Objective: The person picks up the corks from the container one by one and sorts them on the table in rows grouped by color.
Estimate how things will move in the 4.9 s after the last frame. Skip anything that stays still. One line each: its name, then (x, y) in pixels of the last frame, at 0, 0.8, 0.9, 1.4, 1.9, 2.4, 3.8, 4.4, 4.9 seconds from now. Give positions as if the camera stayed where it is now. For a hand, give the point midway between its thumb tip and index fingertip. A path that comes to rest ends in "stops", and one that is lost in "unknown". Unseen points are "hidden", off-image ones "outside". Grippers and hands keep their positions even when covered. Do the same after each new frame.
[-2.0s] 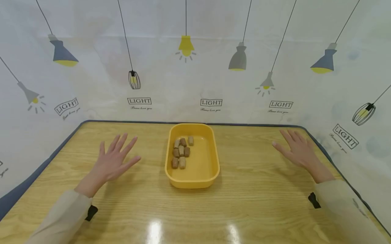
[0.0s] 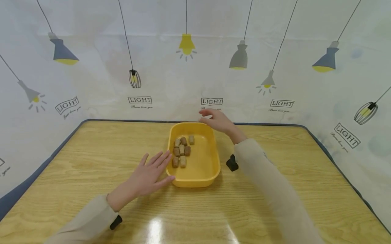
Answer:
light tan cork: (191, 140) (191, 140) (191, 140) (191, 140) (191, 140) (191, 141) (207, 133) (224, 137) (230, 142)
right hand: (199, 116) (189, 126) (189, 127) (191, 134) (192, 138) (193, 139) (207, 132) (222, 136) (229, 140)

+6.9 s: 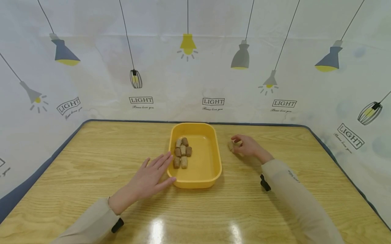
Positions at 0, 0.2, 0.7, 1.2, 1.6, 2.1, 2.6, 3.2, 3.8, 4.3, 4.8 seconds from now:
light tan cork: (178, 142) (178, 142) (178, 142) (178, 142) (178, 142) (178, 142) (178, 142) (178, 143) (178, 144) (179, 141) (185, 128)
right hand: (231, 143) (231, 139) (221, 127) (198, 121) (182, 127) (180, 135) (180, 138) (179, 140) (179, 142) (179, 138) (185, 127)

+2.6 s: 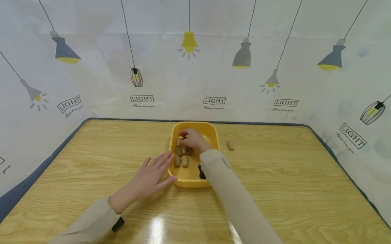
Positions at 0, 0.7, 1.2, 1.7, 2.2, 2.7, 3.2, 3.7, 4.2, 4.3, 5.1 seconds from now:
light tan cork: (179, 142) (179, 142) (179, 143) (180, 140) (186, 127) (196, 122) (215, 123) (235, 129) (241, 136) (241, 138) (240, 145)
right hand: (181, 138) (180, 139) (180, 141) (180, 137) (186, 126) (195, 121) (213, 122) (233, 128) (239, 134) (239, 136) (239, 141)

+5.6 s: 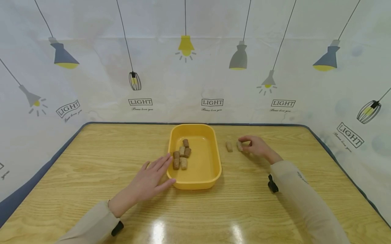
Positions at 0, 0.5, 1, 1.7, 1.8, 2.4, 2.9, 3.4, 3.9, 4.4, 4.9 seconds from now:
right hand: (239, 143) (239, 143) (234, 130) (208, 126) (203, 126) (185, 124) (180, 132) (179, 140) (182, 145) (183, 149) (183, 149)

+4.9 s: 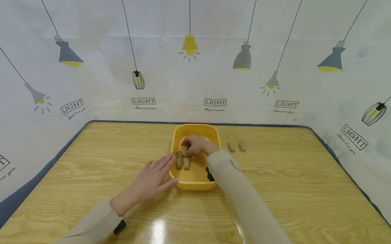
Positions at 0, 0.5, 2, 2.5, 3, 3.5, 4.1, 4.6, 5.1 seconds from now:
light tan cork: (185, 150) (183, 146) (203, 138) (217, 131) (233, 131) (248, 138) (257, 146) (255, 146) (253, 146)
right hand: (185, 149) (184, 143) (202, 136) (215, 130) (230, 130) (245, 136) (255, 142) (254, 143) (251, 142)

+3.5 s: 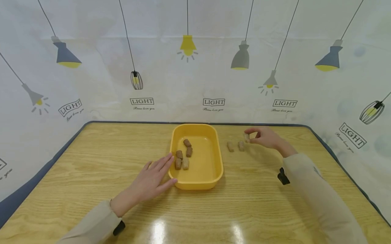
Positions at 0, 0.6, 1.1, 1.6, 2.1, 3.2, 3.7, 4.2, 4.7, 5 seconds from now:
light tan cork: (247, 138) (256, 145) (254, 146) (252, 145) stops
right hand: (244, 136) (253, 141) (252, 142) (250, 142) (250, 142) (236, 132) (213, 126) (191, 128) (183, 145) (184, 152)

